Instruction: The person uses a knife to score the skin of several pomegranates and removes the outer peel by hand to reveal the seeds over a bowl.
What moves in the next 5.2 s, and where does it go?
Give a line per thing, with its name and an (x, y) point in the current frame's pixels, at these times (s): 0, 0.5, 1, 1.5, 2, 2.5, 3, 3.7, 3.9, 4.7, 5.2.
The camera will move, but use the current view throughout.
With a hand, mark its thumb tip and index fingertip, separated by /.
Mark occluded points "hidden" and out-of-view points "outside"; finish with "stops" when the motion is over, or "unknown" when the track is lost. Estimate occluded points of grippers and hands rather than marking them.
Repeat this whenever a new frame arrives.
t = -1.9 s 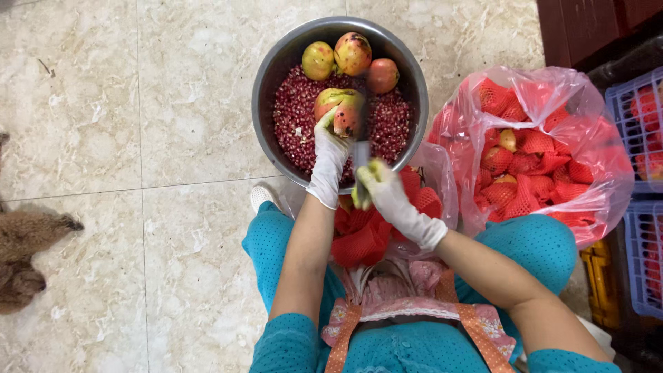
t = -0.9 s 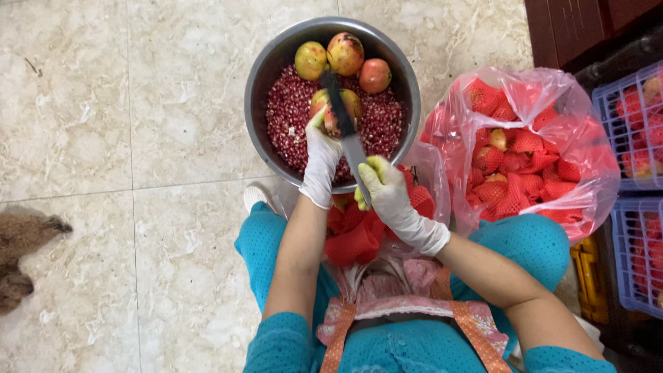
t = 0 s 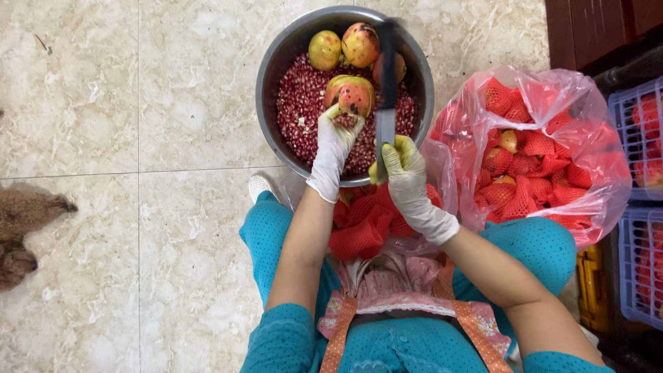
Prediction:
black-handled knife: (386, 106) (368, 128) (370, 126) (384, 115) (370, 131) (368, 140) (398, 100) (366, 131) (403, 96) (373, 124) (375, 115)
left hand: (336, 105)/(346, 101) (343, 98)/(348, 92) (337, 102)/(342, 95) (348, 120)/(344, 95) (327, 98)/(341, 95) (324, 100)/(341, 91) (322, 98)/(341, 90) (337, 96)/(344, 92) (349, 103)/(348, 98) (334, 111)/(342, 95) (321, 101)/(336, 91)
right hand: (382, 151)/(376, 148) (383, 146)/(376, 152) (385, 149)/(377, 155) (392, 141)/(385, 150) (381, 158)/(372, 165) (375, 159)/(368, 164) (377, 152)/(371, 150) (379, 150)/(373, 157) (386, 145)/(379, 150) (377, 151)/(370, 160) (382, 157)/(377, 159)

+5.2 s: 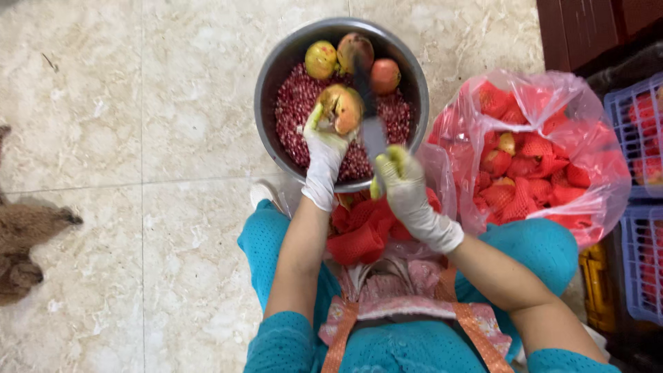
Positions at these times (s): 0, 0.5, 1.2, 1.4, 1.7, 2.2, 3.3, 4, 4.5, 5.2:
black-handled knife: (370, 119) (363, 131) (388, 107) (365, 127) (365, 125) (367, 120) (363, 127) (404, 96) (373, 118) (380, 106)
left hand: (317, 106)/(332, 95) (327, 103)/(337, 94) (325, 101)/(336, 94) (327, 101)/(335, 96) (330, 102)/(335, 98) (329, 99)/(335, 99) (327, 105)/(340, 93) (320, 101)/(338, 92) (338, 100)/(344, 96) (326, 100)/(343, 92)
right hand: (377, 160)/(373, 162) (377, 158)/(372, 164) (381, 155)/(374, 159) (379, 158)/(371, 166) (384, 154)/(377, 163) (387, 148)/(379, 156) (378, 155)/(370, 161) (381, 158)/(373, 157) (386, 148)/(378, 153) (401, 138)/(391, 141)

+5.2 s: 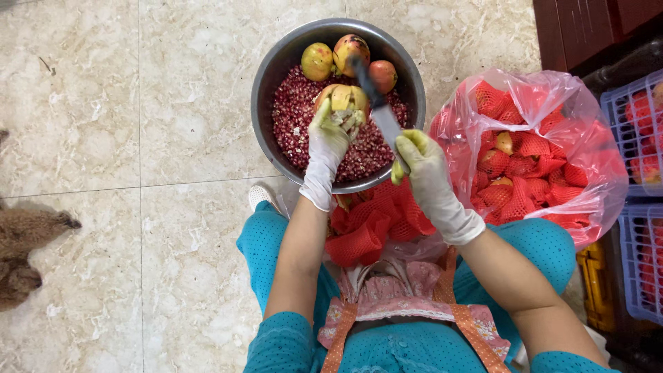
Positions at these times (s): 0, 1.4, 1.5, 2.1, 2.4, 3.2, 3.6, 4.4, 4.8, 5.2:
black-handled knife: (379, 108) (380, 136) (369, 130) (420, 89) (404, 100) (417, 128) (417, 114) (462, 115) (442, 107) (452, 97)
cut-open pomegranate: (342, 107) (348, 108) (339, 116) (348, 96) (356, 112) (350, 97) (354, 100) (359, 104) (367, 113) (365, 116)
left hand: (325, 102)/(343, 94) (334, 119)/(327, 91) (333, 120)/(324, 90) (332, 113)/(343, 111) (339, 115)/(357, 112) (352, 118)/(345, 102) (346, 118)/(341, 99) (346, 117)/(352, 106) (354, 127)/(351, 99) (350, 118)/(349, 102)
right hand: (400, 139)/(390, 142) (389, 152)/(377, 157) (390, 153)/(378, 164) (424, 123)/(413, 130) (411, 131)/(401, 138) (381, 121)/(383, 119) (374, 126)/(374, 123) (406, 102)/(403, 92) (404, 105)/(400, 97) (406, 104)/(399, 101)

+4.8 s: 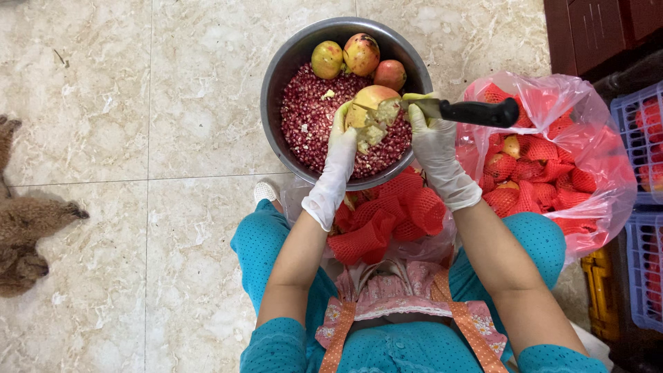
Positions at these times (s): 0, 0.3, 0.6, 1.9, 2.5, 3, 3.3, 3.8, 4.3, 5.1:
black-handled knife: (448, 110) (457, 101) (454, 100) (431, 112) (449, 102) (431, 142) (426, 137) (414, 130) (443, 116) (434, 168)
cut-open pomegranate: (373, 114) (370, 117) (364, 116) (358, 108) (359, 110) (365, 115) (358, 122) (367, 113) (346, 112) (337, 207)
left hand: (360, 127)/(357, 100) (356, 119)/(355, 103) (350, 117)/(348, 102) (345, 111)/(341, 98) (342, 108)/(346, 102) (346, 116)/(350, 106) (346, 118)/(346, 105) (340, 114)/(349, 110) (327, 118)/(329, 102) (353, 164)/(355, 161)
right hand: (410, 107)/(406, 99) (412, 107)/(405, 103) (406, 111)/(402, 110) (392, 125)/(387, 114) (398, 117)/(397, 100) (392, 124)/(393, 115) (384, 130)/(386, 121) (388, 126)/(391, 118) (407, 122)/(407, 116) (438, 163)/(425, 114)

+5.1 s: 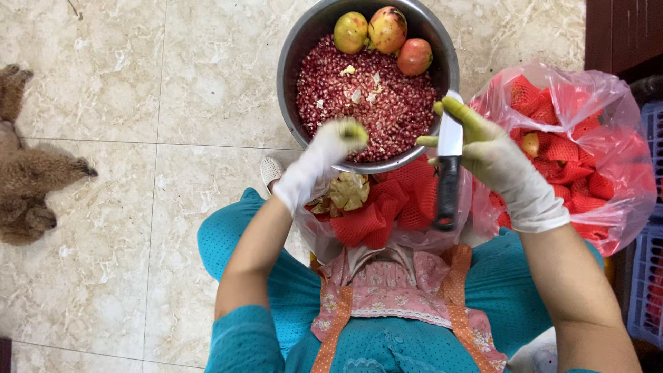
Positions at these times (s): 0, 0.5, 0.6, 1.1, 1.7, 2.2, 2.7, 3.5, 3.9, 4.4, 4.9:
black-handled knife: (450, 159) (449, 145) (442, 149) (429, 159) (437, 154) (441, 155) (441, 153) (444, 152) (446, 148) (439, 148) (406, 160)
left hand: (364, 147)/(366, 143) (334, 83)/(333, 82) (327, 84)/(330, 79) (347, 70)/(343, 60) (361, 93)/(359, 89) (361, 80)/(366, 73) (362, 77)/(363, 75) (365, 76)/(364, 74) (362, 74)/(360, 73) (348, 95)/(351, 91) (337, 123)/(339, 114)
right hand: (454, 153)/(446, 99) (438, 127)/(451, 82) (430, 131)/(438, 85) (415, 140)/(423, 92) (424, 136)/(432, 89) (428, 137)/(435, 89) (430, 136)/(435, 89) (432, 134)/(437, 89) (434, 131)/(437, 85) (426, 129)/(428, 83) (387, 143)/(385, 108)

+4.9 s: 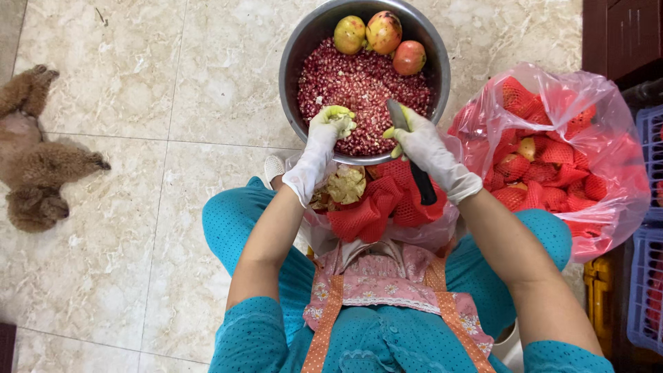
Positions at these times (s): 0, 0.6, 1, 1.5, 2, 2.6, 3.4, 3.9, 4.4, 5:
black-handled knife: (410, 151) (427, 155) (424, 154) (426, 151) (429, 150) (430, 147) (431, 147) (432, 145) (436, 148) (439, 151)
left hand: (346, 118)/(348, 110) (344, 193)/(343, 185) (317, 94)/(316, 91) (360, 97)/(364, 95) (348, 86)/(352, 85) (333, 67)/(331, 66) (344, 80)/(344, 80) (376, 114)/(376, 112) (357, 110)/(358, 111) (353, 202)/(364, 189)
right hand: (392, 135)/(392, 103) (413, 135)/(409, 111) (411, 135)/(405, 114) (413, 132)/(408, 114) (416, 129)/(410, 114) (419, 128)/(413, 114) (419, 127)/(414, 114) (419, 126)/(413, 114) (420, 128)/(414, 116) (424, 129)/(419, 124)

